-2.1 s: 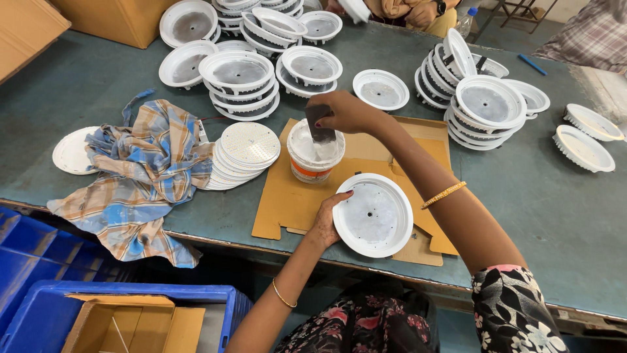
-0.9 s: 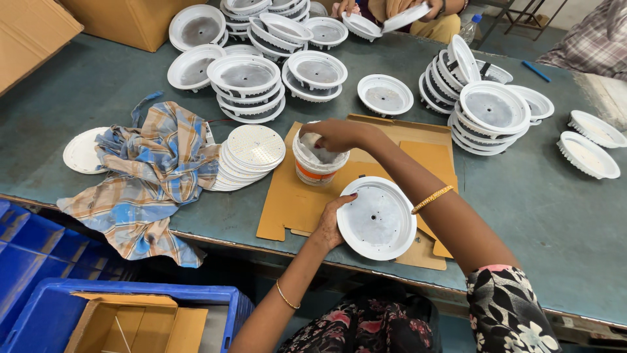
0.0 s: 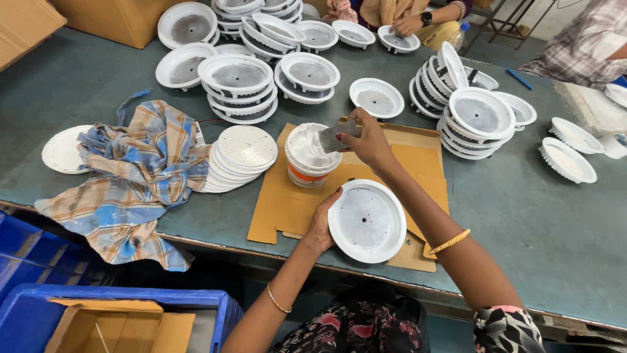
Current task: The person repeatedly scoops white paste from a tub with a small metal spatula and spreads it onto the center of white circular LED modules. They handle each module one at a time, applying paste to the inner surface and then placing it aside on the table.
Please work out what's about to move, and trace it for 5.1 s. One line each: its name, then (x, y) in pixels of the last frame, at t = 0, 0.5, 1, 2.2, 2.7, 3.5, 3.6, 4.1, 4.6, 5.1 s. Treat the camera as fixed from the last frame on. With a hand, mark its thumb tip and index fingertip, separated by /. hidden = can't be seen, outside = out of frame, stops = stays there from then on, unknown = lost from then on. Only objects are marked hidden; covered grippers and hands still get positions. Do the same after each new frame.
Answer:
small metal spatula: (338, 136) (371, 148) (377, 208) (417, 234) (399, 254) (412, 269) (412, 278) (433, 266) (433, 290) (417, 286)
white round LED housing: (366, 221) (369, 221) (369, 221) (396, 253) (395, 249) (405, 256) (409, 257) (411, 266) (410, 265) (412, 270)
left hand: (339, 190)/(356, 193) (339, 187)/(359, 190) (338, 188)/(361, 192) (395, 234)/(392, 212) (389, 215)/(391, 210) (400, 223)/(398, 216) (406, 229)/(403, 219) (408, 241)/(403, 226) (403, 240)/(398, 225) (405, 249)/(400, 230)
right hand: (339, 135)/(347, 122) (379, 150)/(370, 140) (381, 229)/(379, 208) (409, 235)/(411, 233) (396, 276)/(384, 256) (420, 283)/(414, 263) (416, 291)/(413, 271) (428, 272)/(425, 259) (427, 292)/(420, 277) (418, 286)/(419, 271)

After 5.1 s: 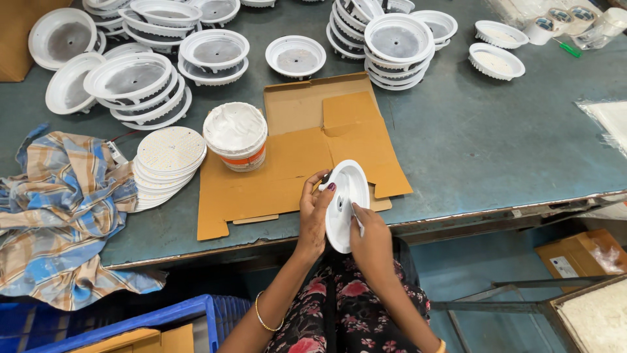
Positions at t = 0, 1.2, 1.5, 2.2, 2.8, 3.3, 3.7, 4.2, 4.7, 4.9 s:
small metal spatula: (357, 218) (362, 190) (341, 214) (353, 226) (361, 228) (342, 208) (355, 233) (361, 208) (370, 179) (374, 178)
white round LED housing: (346, 205) (344, 214) (345, 212) (346, 208) (345, 209) (344, 213) (340, 206) (340, 199) (330, 176) (331, 175)
left hand: (331, 188)/(328, 173) (325, 199)/(325, 182) (322, 190)/(326, 179) (322, 182)/(327, 175) (322, 185)/(327, 176) (321, 190)/(325, 180) (314, 182)/(322, 174) (312, 171)/(321, 167) (292, 154)/(306, 151) (304, 155)/(298, 148)
right hand: (356, 217)/(356, 204) (356, 194)/(358, 190) (343, 224)/(334, 200) (354, 233)/(346, 217) (364, 234)/(360, 218) (344, 215)/(336, 199) (370, 242)/(349, 233) (368, 213)/(354, 203) (372, 182)/(370, 169) (375, 180)/(374, 168)

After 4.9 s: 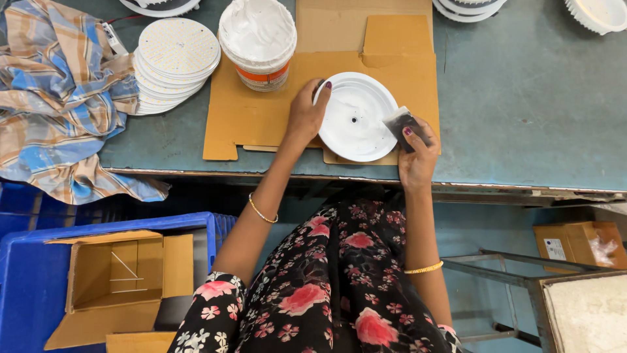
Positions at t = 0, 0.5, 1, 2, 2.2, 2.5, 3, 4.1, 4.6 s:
small metal spatula: (406, 128) (402, 132) (401, 127) (407, 125) (432, 103) outside (245, 27) (279, 9) (289, 99)
flat white LED disc: (178, 46) (178, 46) (178, 46) (178, 46) (178, 46) (174, 37) (162, 42) (121, 91) (257, 114)
left hand: (331, 86)/(325, 77) outside outside/(328, 350) (213, 47)/(141, 21) (219, 51)/(147, 23) (224, 50)/(147, 24) (213, 54)/(150, 17) (94, 104)/(168, 55) (227, 123)/(281, 92)
right hand: (406, 132)/(409, 117) (407, 135)/(407, 120) (407, 131)/(406, 117) (409, 129)/(410, 115) (431, 102)/(443, 91) (303, 9)/outside (247, 38)/(245, 23) (283, 11)/outside (299, 122)/(290, 86)

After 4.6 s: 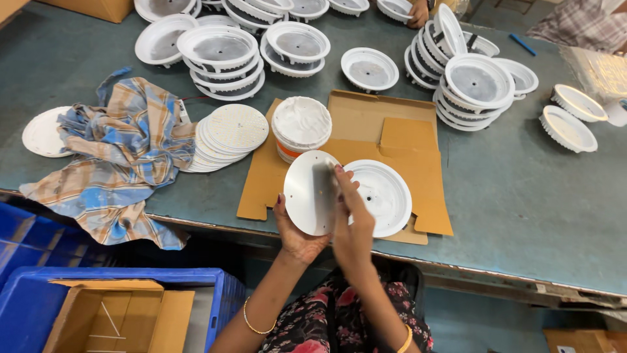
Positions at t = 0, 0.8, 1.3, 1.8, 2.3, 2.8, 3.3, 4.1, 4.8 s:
small metal spatula: (333, 181) (372, 224) (365, 217) (357, 203) (395, 193) (388, 212) (389, 231) (398, 221) (377, 266)
flat white LED disc: (313, 192) (350, 213) (356, 221) (356, 231) (344, 214) (372, 222) (369, 233) (383, 233) (372, 222)
left hand: (276, 194)/(321, 173) (313, 218)/(351, 194) (319, 222)/(357, 213) (317, 227)/(361, 217) (305, 214)/(345, 193) (354, 248)/(360, 198) (353, 224)/(367, 205) (366, 223)/(376, 205) (337, 196)/(375, 203)
right hand: (338, 200)/(336, 171) (371, 225)/(367, 217) (360, 230)/(370, 212) (351, 216)/(357, 198) (392, 195)/(397, 192) (383, 214)/(383, 208) (379, 236)/(378, 219) (390, 224)/(391, 211) (382, 264)/(373, 252)

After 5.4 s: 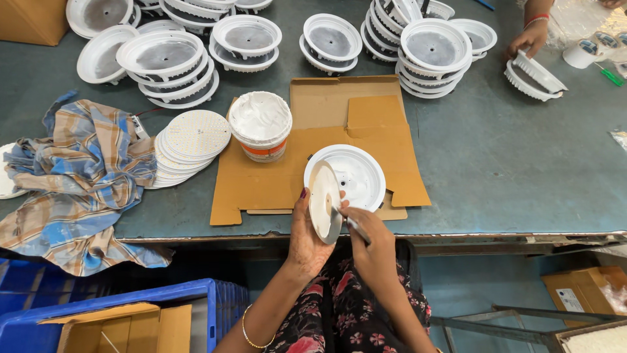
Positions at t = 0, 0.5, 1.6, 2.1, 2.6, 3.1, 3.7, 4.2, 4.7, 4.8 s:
small metal spatula: (352, 224) (350, 219) (340, 223) (333, 234) (350, 215) (346, 197) (462, 182) stops
flat white LED disc: (325, 202) (327, 200) (320, 194) (320, 197) (324, 201) (334, 202) (355, 172) (351, 179) stops
left hand: (300, 193)/(331, 185) (317, 204)/(324, 174) (303, 198)/(315, 171) (293, 190)/(330, 182) (291, 184)/(331, 177) (308, 180)/(343, 175) (374, 198)/(365, 154) (370, 206)/(365, 163) (362, 196)/(356, 162) (357, 189)/(346, 154)
right hand: (352, 228)/(344, 210) (346, 222)/(344, 208) (338, 224)/(333, 212) (331, 235)/(322, 214) (355, 221)/(340, 204) (349, 201)/(339, 183) (456, 180)/(459, 174) (463, 184)/(465, 177) stops

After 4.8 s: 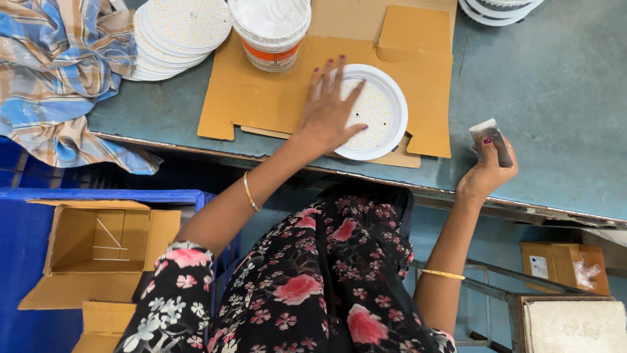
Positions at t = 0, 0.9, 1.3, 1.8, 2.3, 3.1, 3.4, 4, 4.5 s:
small metal spatula: (490, 142) (577, 162) (584, 163) (588, 162) (577, 154) (577, 107) outside (273, 5) outside
white round LED housing: (360, 112) (462, 116) (588, 44) outside stops
flat white LED disc: (359, 114) (455, 117) (584, 46) outside stops
white round LED housing: outside outside outside outside outside (361, 99) (370, 101) (376, 102) (377, 101)
left hand: (364, 126)/(360, 80) (468, 98)/(463, 87) outside/(626, 14) outside outside (333, 68)/(353, 71) (331, 71)/(348, 73) (328, 62)/(346, 58) (328, 58)/(346, 56)
right hand: (488, 142)/(493, 133) (578, 162)/(586, 156) (583, 163)/(588, 156) (585, 161)/(588, 156) (576, 156)/(580, 149) (582, 108)/(591, 99) outside (287, 10)/(280, 9) (277, 7)/outside

